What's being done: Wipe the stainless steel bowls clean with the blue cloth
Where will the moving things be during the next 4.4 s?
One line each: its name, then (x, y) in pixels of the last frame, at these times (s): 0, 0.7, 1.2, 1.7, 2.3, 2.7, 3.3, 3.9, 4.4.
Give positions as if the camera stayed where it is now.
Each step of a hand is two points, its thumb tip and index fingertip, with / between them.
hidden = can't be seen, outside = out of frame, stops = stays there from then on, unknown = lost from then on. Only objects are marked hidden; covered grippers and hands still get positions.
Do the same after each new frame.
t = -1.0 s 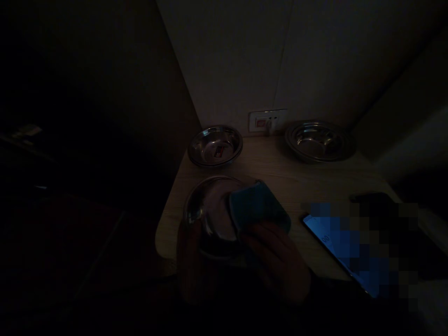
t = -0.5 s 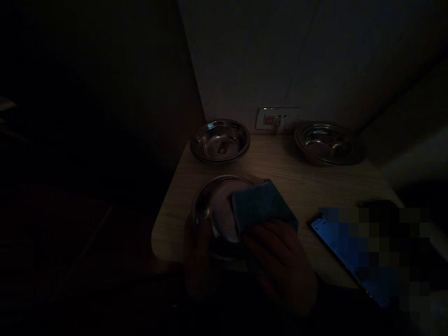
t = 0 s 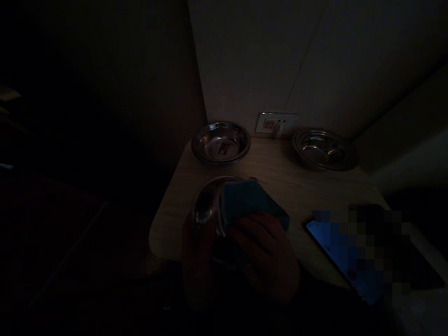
stainless steel bowl: (224, 218) (227, 219) (232, 221) (233, 221) (234, 222) (234, 219) (233, 221) (233, 221) (234, 218)
blue cloth: (251, 205) (264, 207) (266, 208) (278, 212) (271, 212) (278, 211) (278, 213) (272, 195) (277, 210)
left hand: (209, 217)/(203, 207) (217, 215)/(206, 205) (221, 215)/(211, 205) unknown
right hand: (243, 256)/(231, 233) (259, 262)/(245, 235) (261, 267)/(246, 238) (266, 265)/(250, 242) (268, 271)/(248, 243) (262, 257)/(246, 229) (263, 251)/(247, 225) (264, 242)/(250, 219) (273, 240)/(255, 219)

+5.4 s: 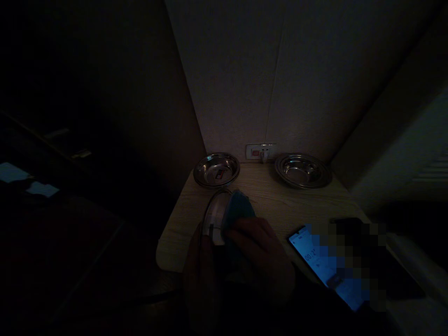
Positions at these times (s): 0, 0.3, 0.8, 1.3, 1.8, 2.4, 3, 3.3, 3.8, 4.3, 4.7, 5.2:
stainless steel bowl: (224, 233) (223, 238) (220, 235) (216, 239) (217, 244) (218, 249) (217, 245) (217, 244) (218, 241) (221, 236) stops
blue cloth: (239, 213) (243, 231) (234, 199) (254, 225) (247, 229) (247, 229) (245, 236) (244, 235) (234, 220) (237, 214) (234, 203) (243, 233)
left hand: (210, 257)/(206, 238) (208, 261)/(200, 238) (203, 255)/(201, 236) (198, 258)/(193, 241) unknown
right hand: (235, 254)/(222, 240) (237, 254)/(224, 242) (238, 222)/(226, 214) (261, 225)/(254, 218) (261, 240)/(253, 233) (249, 272)/(239, 265) (239, 281)/(227, 258) (241, 285)/(226, 257) (236, 257)/(221, 242) (236, 251)/(222, 240) (238, 245)/(223, 236) (238, 255)/(222, 244)

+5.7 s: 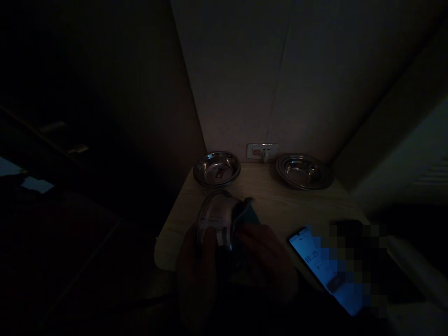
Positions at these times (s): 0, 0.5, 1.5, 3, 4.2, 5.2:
blue cloth: (246, 218) (252, 226) (237, 203) (243, 209) (251, 215) (246, 215)
left hand: (208, 228)/(209, 228) (203, 231)/(204, 229) (209, 230)/(206, 232) (216, 231)/(211, 230) (210, 235)/(213, 236) (226, 239)/(221, 238)
right hand: (247, 251)/(233, 241) (251, 253)/(241, 242) (232, 242)/(218, 230) (239, 236)/(224, 230) (254, 239)/(244, 230) (249, 250)/(238, 238)

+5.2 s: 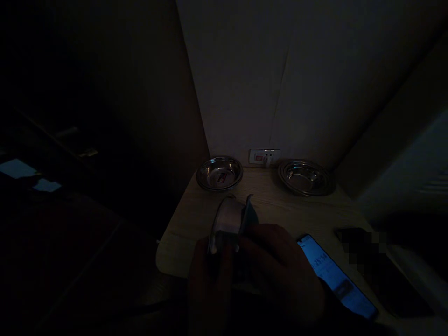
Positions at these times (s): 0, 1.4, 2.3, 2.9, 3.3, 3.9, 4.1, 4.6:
stainless steel bowl: (231, 238) (232, 241) (230, 239) (224, 235) stops
blue cloth: (249, 219) (247, 213) (246, 213) (250, 209) (248, 216) (252, 221) (252, 223) (250, 218)
left hand: (228, 243)/(223, 242) (226, 241)/(226, 244) (224, 242)/(220, 242) (214, 236)/(211, 237) (208, 233)/(208, 229) (206, 230)/(209, 230) (208, 230)/(209, 230) (218, 232)/(212, 237)
right hand: (251, 255)/(240, 242) (252, 244)/(240, 236) (246, 244)/(235, 236) (252, 234)/(244, 221) (239, 251)/(235, 233) (243, 254)/(235, 238) (243, 256)/(237, 240) (238, 246)/(231, 238)

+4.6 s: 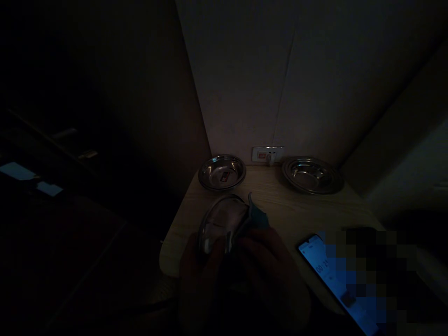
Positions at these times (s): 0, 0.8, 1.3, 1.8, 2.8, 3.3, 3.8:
stainless steel bowl: (227, 238) (231, 243) (232, 243) (235, 246) (228, 243) (225, 241) (223, 243)
blue cloth: (255, 219) (253, 218) (252, 211) (255, 212) (248, 211) (259, 226) (266, 229)
left hand: (222, 233)/(215, 239) (227, 234)/(219, 237) (230, 237)/(220, 241) (236, 241)/(225, 246) (216, 239)/(208, 241) (209, 230)/(211, 236) (206, 233)/(209, 234)
right hand: (244, 248)/(236, 241) (244, 238)/(234, 233) (247, 233)/(236, 229) (248, 234)/(237, 231) (252, 212)/(246, 210) (264, 224)/(259, 217) (250, 258)/(241, 253)

